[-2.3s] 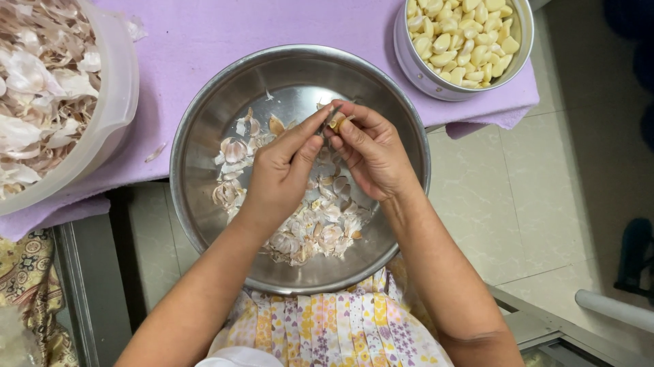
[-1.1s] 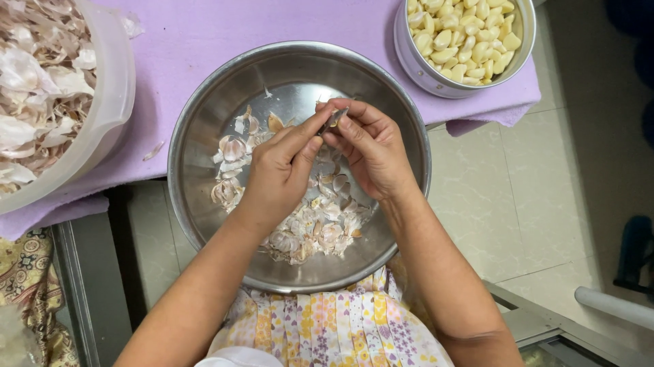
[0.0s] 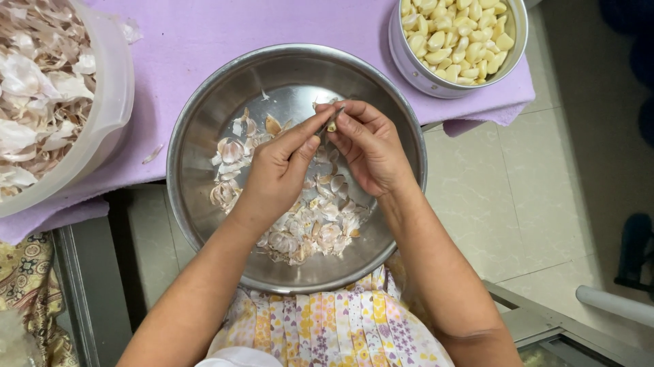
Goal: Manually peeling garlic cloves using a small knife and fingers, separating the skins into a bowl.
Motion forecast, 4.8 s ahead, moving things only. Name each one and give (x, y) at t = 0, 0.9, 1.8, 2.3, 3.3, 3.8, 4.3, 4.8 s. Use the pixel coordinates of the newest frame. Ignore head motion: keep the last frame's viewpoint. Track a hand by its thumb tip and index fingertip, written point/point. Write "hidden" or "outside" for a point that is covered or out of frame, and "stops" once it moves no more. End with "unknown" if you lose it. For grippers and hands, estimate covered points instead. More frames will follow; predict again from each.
small paring knife: (326, 124) (318, 128) (318, 124) (316, 127) (305, 117) (291, 106) (330, 132) (328, 120)
single garlic clove: (333, 122) (332, 112) (334, 115) (326, 119) (334, 119) (343, 108) (340, 113) (334, 122)
left hand: (314, 136)/(331, 106) (316, 143)/(324, 100) (305, 136)/(323, 107) (306, 135)/(321, 103) (298, 128)/(309, 97) (283, 123)/(287, 89) (322, 146)/(329, 104) (310, 138)/(326, 106)
right hand: (340, 116)/(333, 103) (337, 127)/(339, 97) (338, 122)/(336, 100) (328, 124)/(331, 103) (340, 117)/(338, 106) (353, 107)/(346, 94) (351, 111)/(346, 102) (344, 119)/(339, 111)

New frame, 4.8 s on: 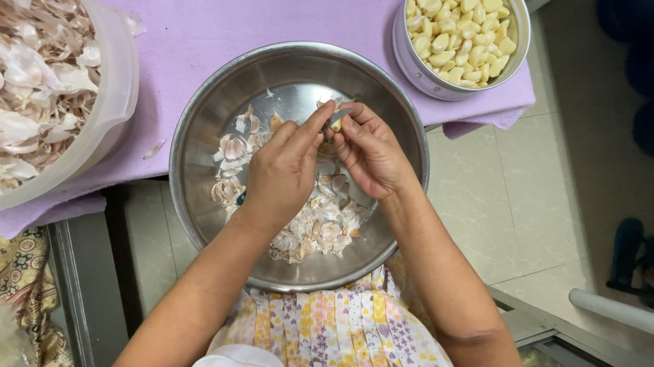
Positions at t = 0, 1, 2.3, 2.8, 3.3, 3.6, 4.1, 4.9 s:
small paring knife: (333, 119) (314, 123) (285, 106) (268, 90) (274, 102) (295, 121) (293, 115) (286, 110)
partial garlic bulb: hidden hidden hidden hidden (296, 190) (298, 158) (299, 147) (296, 151)
left hand: (314, 137)/(332, 105) (305, 133)/(319, 100) (285, 124)/(288, 95) (267, 108)/(275, 81) (276, 118)/(284, 94) (308, 137)/(306, 125) (305, 133)/(304, 126) (297, 119)/(284, 103)
right hand: (347, 119)/(342, 110) (342, 129)/(342, 96) (519, 28)/outside (300, 222)/(280, 207) (313, 190)/(298, 171) (327, 128)/(321, 121) (325, 125)/(317, 118) (337, 125)/(333, 122)

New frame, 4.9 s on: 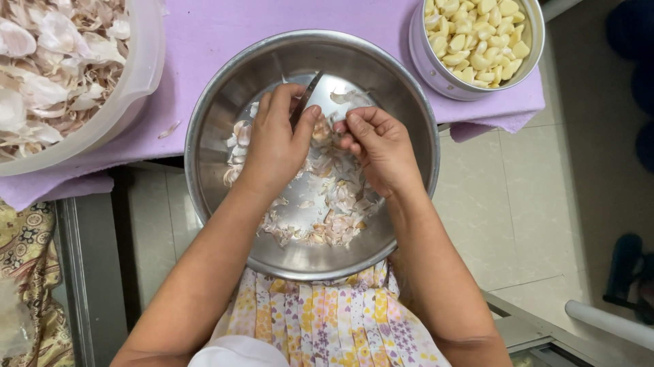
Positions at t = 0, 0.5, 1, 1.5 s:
small paring knife: (306, 97) (343, 124) stops
partial garlic bulb: (321, 131) (322, 197) stops
left hand: (316, 106)/(304, 90) (332, 136)/(339, 116) (333, 133)/(347, 112) (334, 136)/(348, 111)

